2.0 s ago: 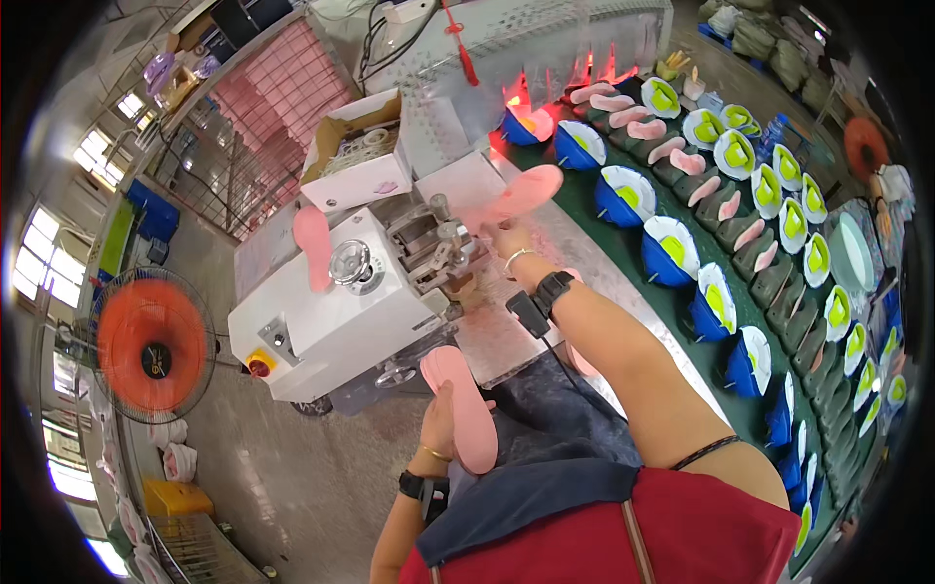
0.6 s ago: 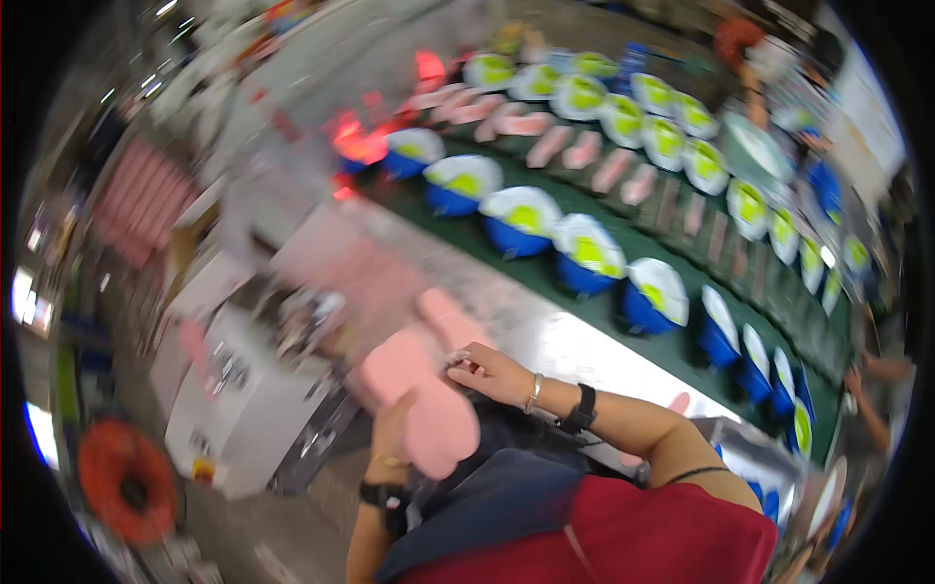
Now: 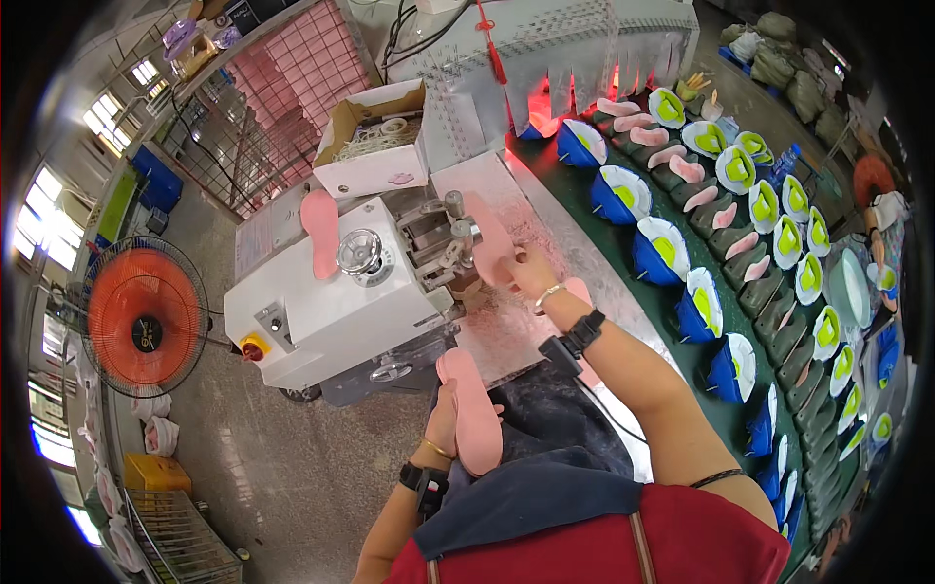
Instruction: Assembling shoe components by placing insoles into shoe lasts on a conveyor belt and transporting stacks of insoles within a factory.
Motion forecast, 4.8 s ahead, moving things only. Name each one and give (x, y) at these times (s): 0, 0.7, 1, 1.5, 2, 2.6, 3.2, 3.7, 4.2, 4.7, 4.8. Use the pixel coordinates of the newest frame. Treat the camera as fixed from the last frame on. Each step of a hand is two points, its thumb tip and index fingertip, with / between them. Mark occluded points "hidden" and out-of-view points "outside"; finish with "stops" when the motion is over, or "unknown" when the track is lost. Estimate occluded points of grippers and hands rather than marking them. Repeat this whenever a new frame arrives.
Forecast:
pink insole: (488, 241) (551, 197) (722, 262) (822, 417) hidden hidden hidden hidden (824, 401) stops
pink insole: hidden hidden hidden hidden (641, 362) (520, 283) (507, 241) (746, 268) (820, 433) hidden hidden
stack of pink insoles: (470, 410) (477, 406) (475, 395) (499, 375) (524, 381) (495, 411) (476, 417) (489, 398) (522, 384) (523, 397) (517, 396)
left hand: (454, 379)/(486, 387) (461, 372)/(491, 377) (475, 379)/(496, 384) (498, 348)/(509, 355) (514, 375)/(523, 368) (479, 377)/(507, 386) (463, 392)/(482, 392) (494, 404)/(495, 395) (523, 362)/(534, 368) (514, 393)/(525, 383) (514, 402)/(519, 381)
right hand: (501, 257)/(510, 248) (531, 215)/(538, 221) (716, 281)/(715, 283) (811, 439)/(818, 433) (623, 350)/(621, 348) (516, 270)/(527, 258) (511, 241)/(522, 242) (733, 283)/(730, 283) (808, 452)/(811, 451) (617, 376)/(618, 371) (567, 386)/(572, 381)

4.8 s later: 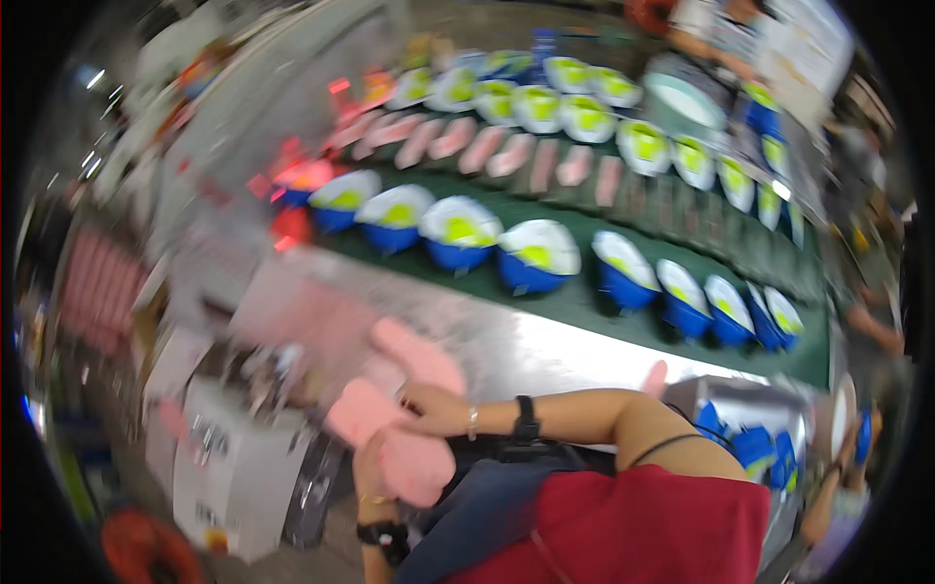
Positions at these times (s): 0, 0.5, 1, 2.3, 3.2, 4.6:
pink insole: (397, 434) (301, 370) (293, 348) (743, 240) stops
pink insole: hidden hidden hidden hidden (323, 365) (758, 263)
stack of pink insoles: (386, 445) (386, 489) (388, 491) (404, 447) (403, 487) (408, 457)
left hand: (385, 452)/(379, 432) (351, 471)/(379, 460) (355, 471)/(379, 459) (388, 428)/(402, 421) (368, 473)/(402, 457) (387, 442)/(406, 436)
right hand: (400, 415)/(408, 405) (321, 352)/(324, 343) (306, 344)/(321, 330) (637, 247)/(643, 237) (325, 343)/(327, 320) (751, 286)/(754, 279)

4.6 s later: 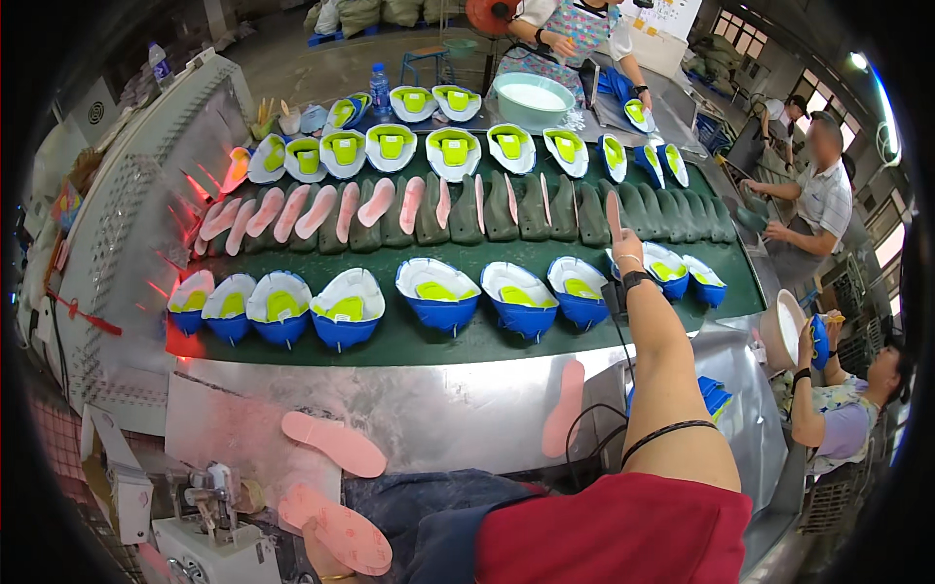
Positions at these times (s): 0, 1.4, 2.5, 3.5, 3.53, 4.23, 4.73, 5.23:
pink insole: (614, 215) hidden (600, 228) stops
pink insole: hidden (200, 479) (559, 219) hidden hidden hidden hidden (626, 224)
pink insole: hidden hidden hidden (325, 535) (323, 532) (219, 502) (224, 411) (636, 220)
stack of pink insoles: (336, 530) (361, 569) (346, 536) (352, 547) (352, 551) (382, 566) (383, 565) (366, 541)
left hand: (312, 523)/(325, 513) (324, 563)/(345, 541) (342, 530)/(334, 518) (322, 540)/(331, 524) (313, 546)/(334, 524) (343, 563)/(365, 538) (392, 558)/(375, 547) (361, 533)/(347, 527)
right hand: (613, 239)/(615, 231) (240, 450)/(243, 436) (557, 236)/(564, 230) (335, 512)/(333, 501) (335, 504)/(332, 493) (251, 444)/(246, 428) (247, 407)/(257, 409) (632, 237)/(637, 232)

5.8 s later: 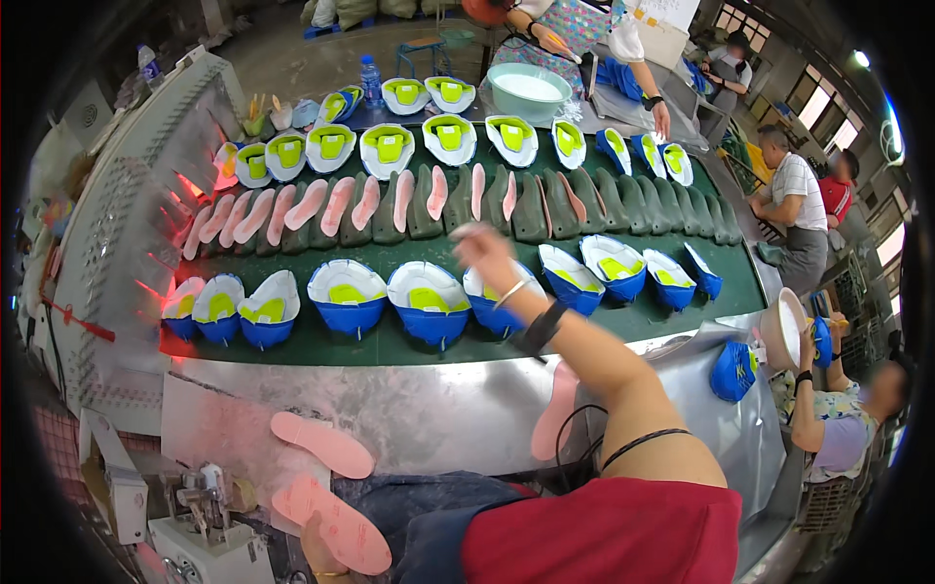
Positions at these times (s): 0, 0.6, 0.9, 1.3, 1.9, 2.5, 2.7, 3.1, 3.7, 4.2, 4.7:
pink insole: hidden (254, 517) (188, 494) (195, 489) (374, 256) (637, 208) stops
pink insole: hidden (332, 578) (329, 578) outside (335, 561) (348, 526) (346, 534) (327, 514) (210, 457) (210, 415) (547, 199)
left hand: (313, 515)/(321, 503) (296, 567)/(316, 545) (292, 570)/(318, 542) (296, 577)/(324, 549) (308, 550)/(315, 529) (300, 509)/(331, 491) (302, 513)/(328, 497) (326, 535)/(321, 525) (362, 557)/(346, 548) (366, 570)/(353, 560) (356, 534)/(340, 521)
right hand: (460, 248)/(458, 239) (265, 473)/(265, 463) (238, 459)/(244, 452) (229, 463)/(239, 451) (421, 247)/(425, 248) (606, 211)/(608, 198) (465, 275)/(462, 266) (333, 503)/(336, 499) (256, 455)/(254, 440) (223, 443)/(233, 430) (559, 225)/(565, 217)

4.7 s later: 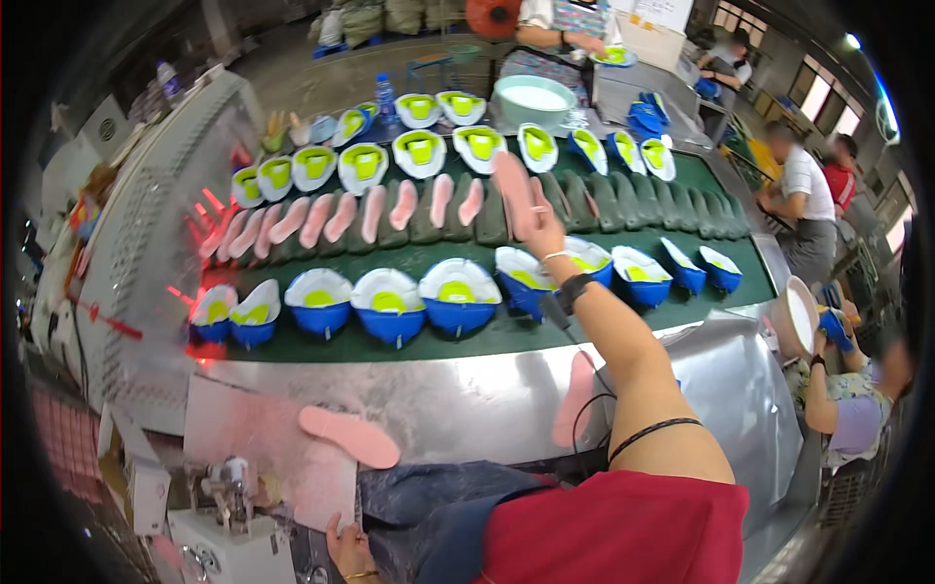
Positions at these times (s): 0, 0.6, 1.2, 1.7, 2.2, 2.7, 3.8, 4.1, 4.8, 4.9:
pink insole: (514, 194) (610, 210) stops
stack of pink insoles: (351, 435) (351, 435) (351, 435) (364, 438) (367, 436) (359, 491) (394, 484) (387, 491) (356, 563) (369, 561)
thin rubber band: hidden hidden hidden (344, 428) (346, 420) (330, 481) hidden hidden hidden hidden
left hand: (351, 526)/(336, 514) (361, 520)/(351, 511) (371, 519)/(371, 513) (386, 474)/(384, 468) (392, 451)/(395, 458) (331, 493)/(323, 489) (134, 513)/(137, 509) (156, 539)/(159, 539) (347, 554)/(347, 532) (356, 551)/(359, 532)
right hand: (530, 218)/(535, 210) (587, 216)/(587, 209) (509, 217)/(504, 205) (382, 435)/(379, 417) (363, 414)/(370, 418) (342, 448)/(358, 469) (387, 466)/(386, 471) (383, 473)/(379, 477) (370, 534)/(353, 509) (375, 526)/(360, 512)

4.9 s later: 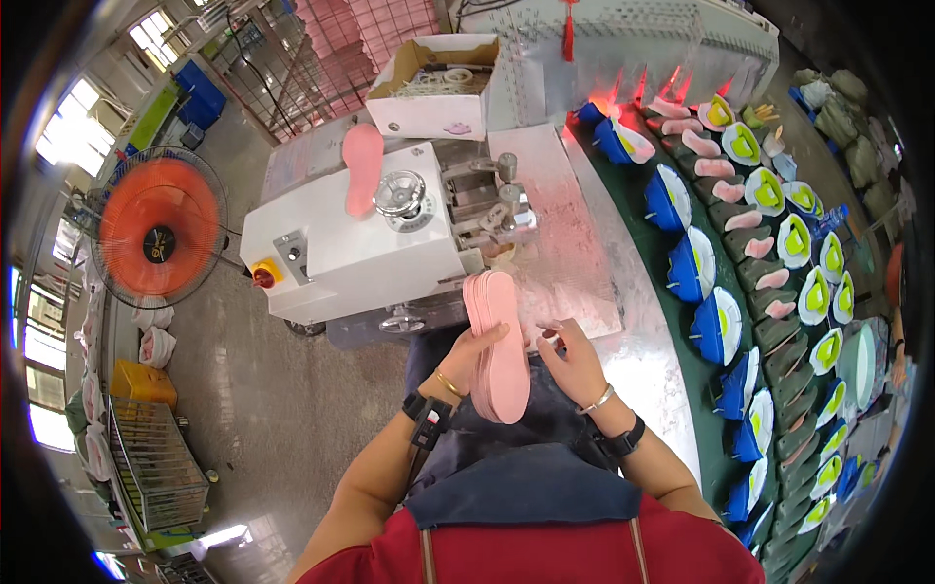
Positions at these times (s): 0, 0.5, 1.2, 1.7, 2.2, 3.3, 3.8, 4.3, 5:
stack of pink insoles: (497, 346) (508, 361) (481, 394) (481, 394) (514, 385) (527, 376) (497, 410) (474, 405) (548, 414)
pink insole: hidden (524, 354) (543, 202) (595, 200) (790, 404) hidden hidden hidden hidden
pink insole: hidden hidden hidden hidden hidden (545, 373) (543, 277) (534, 254) (800, 461)
left hand: (501, 330)/(517, 326) (504, 343)/(516, 340) (477, 374)/(503, 376) (473, 374)/(493, 376) (508, 369)/(523, 367) (534, 369)/(535, 362) (492, 390)/(516, 392) (460, 387)/(477, 388) (537, 396)/(555, 416)
right hand: (541, 342)/(546, 323) (532, 346)/(536, 331) (558, 249)/(572, 238) (568, 208)/(572, 218) (771, 408)/(775, 412) (555, 377)/(557, 371) (549, 263)/(562, 250) (554, 250)/(561, 253) (785, 462)/(789, 463)

